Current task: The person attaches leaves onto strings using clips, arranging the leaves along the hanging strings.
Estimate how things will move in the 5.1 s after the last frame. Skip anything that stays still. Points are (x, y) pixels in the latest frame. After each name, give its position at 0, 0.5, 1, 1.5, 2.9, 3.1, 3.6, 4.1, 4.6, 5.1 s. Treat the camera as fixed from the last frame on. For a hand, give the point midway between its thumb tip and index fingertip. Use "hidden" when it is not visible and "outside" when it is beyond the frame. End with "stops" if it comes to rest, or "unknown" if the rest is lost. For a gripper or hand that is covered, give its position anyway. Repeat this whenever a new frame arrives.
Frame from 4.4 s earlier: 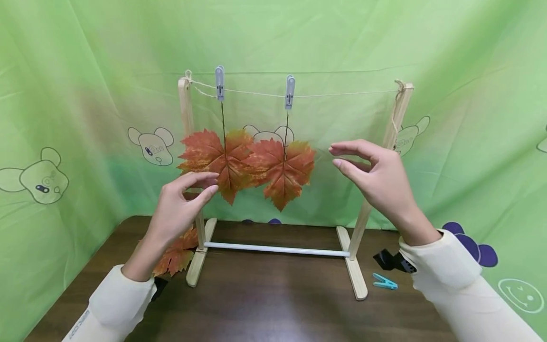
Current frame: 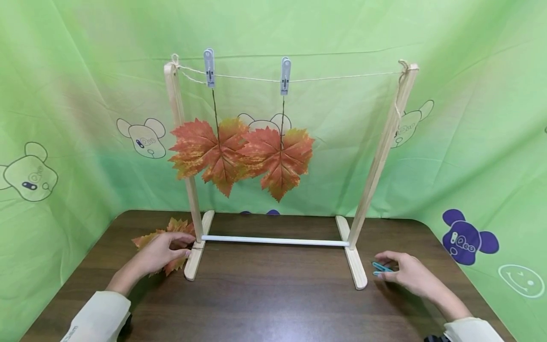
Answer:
orange maple leaf: (166, 246) (165, 246) (165, 246) (165, 248) (160, 256) (158, 257) (154, 264) (155, 270) (158, 272) (166, 273)
turquoise clothespin: (384, 270) (383, 270) (382, 269) (382, 268) (379, 267) (379, 266) (379, 264) (379, 259) (379, 253) (380, 244)
left hand: (209, 246) (213, 245) (213, 247) (214, 249) (215, 253) (215, 253) (213, 250) (212, 247) (211, 243) (220, 241)
right hand: (390, 267) (389, 268) (387, 268) (386, 268) (387, 271) (387, 270) (388, 268) (389, 264) (389, 255) (389, 245)

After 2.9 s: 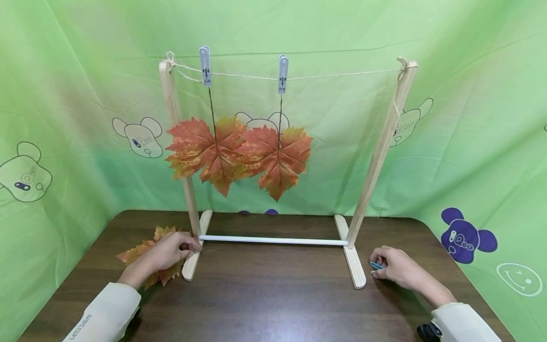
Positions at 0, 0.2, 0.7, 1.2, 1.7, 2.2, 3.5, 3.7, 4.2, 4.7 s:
orange maple leaf: (156, 256) (155, 258) (151, 265) (152, 271) (156, 272) (165, 272) (208, 253) (219, 250) (258, 238) (286, 227)
turquoise clothespin: (378, 266) (377, 265) (378, 263) (378, 258) (377, 251) (379, 243) (372, 210) (372, 204) (366, 190) (367, 178)
left hand: (213, 253) (213, 252) (211, 250) (210, 247) (209, 242) (217, 241) (259, 218) (268, 213) (299, 199) (322, 188)
right hand: (386, 270) (386, 269) (387, 267) (388, 263) (388, 254) (388, 244) (384, 210) (384, 205) (379, 191) (380, 177)

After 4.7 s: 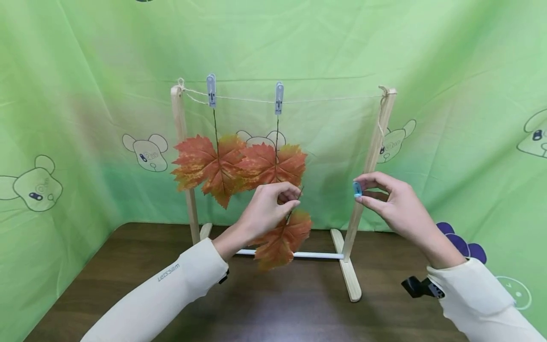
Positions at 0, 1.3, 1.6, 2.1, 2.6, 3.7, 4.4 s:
orange maple leaf: (282, 237) (322, 201) (327, 197) (332, 191) (335, 185) (337, 179) (336, 178)
turquoise clothespin: (357, 191) (360, 161) (360, 158) (359, 151) (358, 141) (359, 110) (354, 92)
left hand: (315, 201) (349, 158) (354, 151) (358, 145) (360, 138) stops
right hand: (369, 190) (372, 156) (371, 153) (371, 146) (369, 137) (372, 102) (370, 80)

